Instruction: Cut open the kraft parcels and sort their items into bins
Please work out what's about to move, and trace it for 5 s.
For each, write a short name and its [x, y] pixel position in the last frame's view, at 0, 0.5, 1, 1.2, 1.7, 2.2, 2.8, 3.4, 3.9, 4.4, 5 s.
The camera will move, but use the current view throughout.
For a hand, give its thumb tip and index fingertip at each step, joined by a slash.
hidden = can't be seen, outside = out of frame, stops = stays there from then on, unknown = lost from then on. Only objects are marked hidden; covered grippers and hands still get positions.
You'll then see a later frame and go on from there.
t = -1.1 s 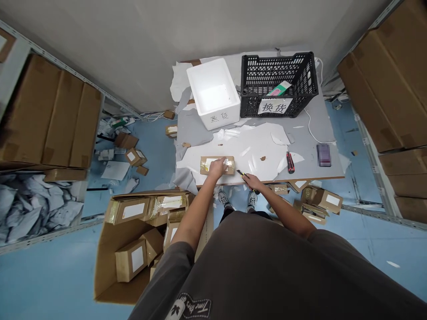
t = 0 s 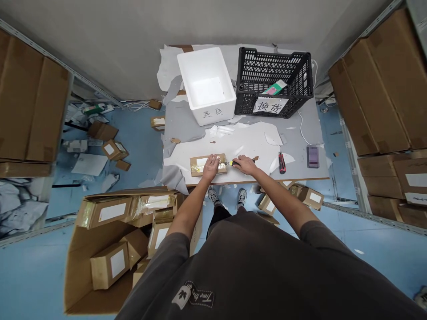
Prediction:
small taped kraft parcel: [208, 165] [208, 166] [209, 166] [211, 165] [220, 165] [221, 160] [216, 157] [209, 161] [211, 155] stops
yellow and black utility knife: [236, 163] [236, 159] [244, 166] [233, 168] [235, 151] [240, 165] [238, 165] [225, 162] [211, 147] [208, 148] [235, 164]
left hand: [218, 163]/[220, 159] [219, 165]/[220, 159] [220, 166]/[219, 157] [204, 163]/[205, 156] [224, 175]/[214, 166] [224, 171]/[209, 160] [210, 168]/[213, 166] [210, 168]/[198, 154] [217, 161]/[203, 147] [215, 160]/[203, 147] unknown
right hand: [233, 166]/[233, 162] [232, 162]/[232, 158] [240, 163]/[241, 167] [224, 166]/[230, 170] [227, 153]/[234, 152] [230, 164]/[235, 165] [230, 163]/[230, 162] [216, 161]/[220, 160] [207, 149]/[210, 147] [203, 155]/[207, 147] [223, 167]/[226, 162]

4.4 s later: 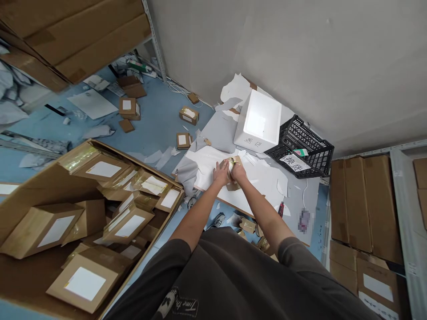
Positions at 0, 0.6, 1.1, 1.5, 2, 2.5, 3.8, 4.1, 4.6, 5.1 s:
small taped kraft parcel: [233, 172] [234, 172] [236, 172] [236, 172] [230, 177] [229, 179] stops
yellow and black utility knife: [234, 165] [249, 191] [246, 194] [255, 199] [251, 194] [247, 193] [251, 191] stops
right hand: [227, 169]/[232, 163] [238, 189]/[242, 185] [243, 199]/[244, 195] [253, 200]/[252, 201] [250, 194]/[248, 196] [245, 191]/[244, 195] [248, 192]/[247, 189] stops

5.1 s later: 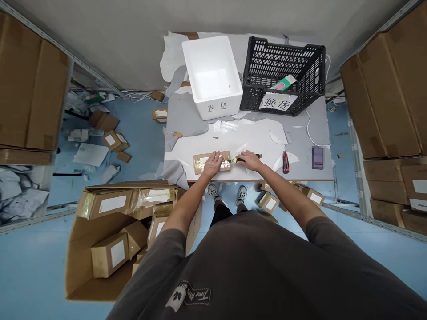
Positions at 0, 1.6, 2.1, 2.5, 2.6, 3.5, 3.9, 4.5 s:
yellow and black utility knife: [240, 159] [244, 157] [234, 160] [231, 147] [236, 155] [238, 164] [236, 164] [243, 170]
left hand: [223, 162]/[224, 157] [223, 162]/[224, 158] [207, 163]/[204, 154] [217, 162]/[206, 159] [214, 165]/[211, 156] [222, 171]/[222, 157] [222, 172]/[220, 155] [223, 163]/[224, 155]
right hand: [238, 163]/[236, 160] [241, 160]/[241, 158] [224, 161]/[230, 160] [221, 146]/[227, 147] [226, 157]/[231, 155] [234, 163]/[238, 167] [231, 164]/[238, 168] [238, 168]/[242, 173]

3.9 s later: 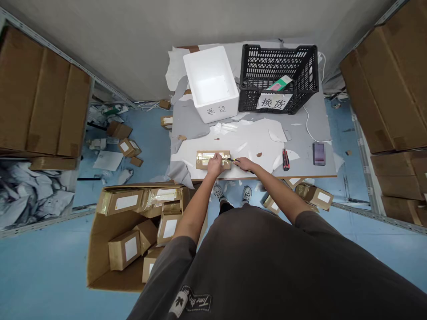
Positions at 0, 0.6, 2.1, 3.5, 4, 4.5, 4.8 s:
yellow and black utility knife: [236, 162] [243, 168] [240, 158] [260, 158] stops
left hand: [223, 170]/[221, 154] [223, 161]/[224, 153] [223, 160]/[225, 155] [223, 160]/[224, 154] [223, 158]/[223, 153] [189, 153]/[191, 151] [188, 158]/[187, 155]
right hand: [231, 162]/[237, 166] [237, 165]/[242, 170] [234, 161]/[236, 158] [258, 152]/[255, 158] [223, 164]/[232, 164] unknown

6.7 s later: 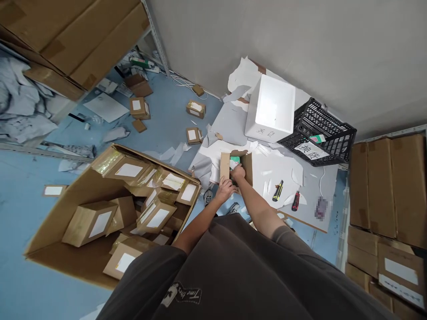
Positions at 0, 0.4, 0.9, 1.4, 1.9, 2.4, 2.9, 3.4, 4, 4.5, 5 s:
small taped kraft parcel: [236, 169] [235, 167] [231, 164] [231, 160] stops
green and white product box: [234, 164] [237, 167] [255, 165] [276, 176] [262, 173] [272, 181] [266, 177] [267, 173] [264, 174] stops
left hand: [235, 189]/[236, 190] [232, 182]/[231, 183] [230, 175]/[232, 170] [275, 183]/[269, 170] [260, 182]/[259, 170] [274, 186]/[272, 171] [261, 182]/[269, 174] [262, 178]/[272, 168] [263, 177]/[267, 169] [259, 170]/[262, 163] [261, 181]/[266, 171]
right hand: [229, 172]/[239, 166] [233, 166]/[241, 161] [257, 167]/[258, 163] [275, 180]/[275, 175] [261, 180]/[267, 172] unknown

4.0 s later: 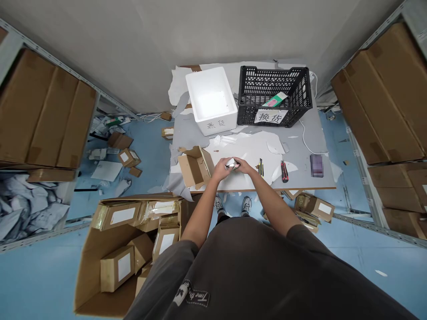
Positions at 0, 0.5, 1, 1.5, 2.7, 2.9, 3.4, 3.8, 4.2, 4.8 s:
green and white product box: [232, 164] [232, 167] [231, 166] [230, 166] [231, 167] [230, 167] [229, 167] [225, 171] [226, 184] [226, 184]
pink thermos bottle: hidden [232, 166] [230, 166] [230, 166] [230, 167] [230, 166] [228, 162] [230, 155] [222, 146] [224, 144]
left hand: [231, 168]/[233, 158] [225, 163]/[226, 155] [231, 172]/[232, 161] [234, 172]/[229, 161] [232, 173]/[228, 162] [231, 173]/[229, 162] [235, 172]/[228, 161] [232, 167]/[224, 150] [228, 170]/[213, 140] [229, 172]/[212, 136]
right hand: [233, 170]/[230, 160] [235, 171]/[228, 165] [235, 168]/[231, 160] [240, 165]/[237, 161] [229, 172]/[233, 168] [229, 171]/[231, 165] [232, 159]/[236, 152] [230, 143]/[237, 136] [230, 158]/[226, 133] [224, 167]/[227, 132]

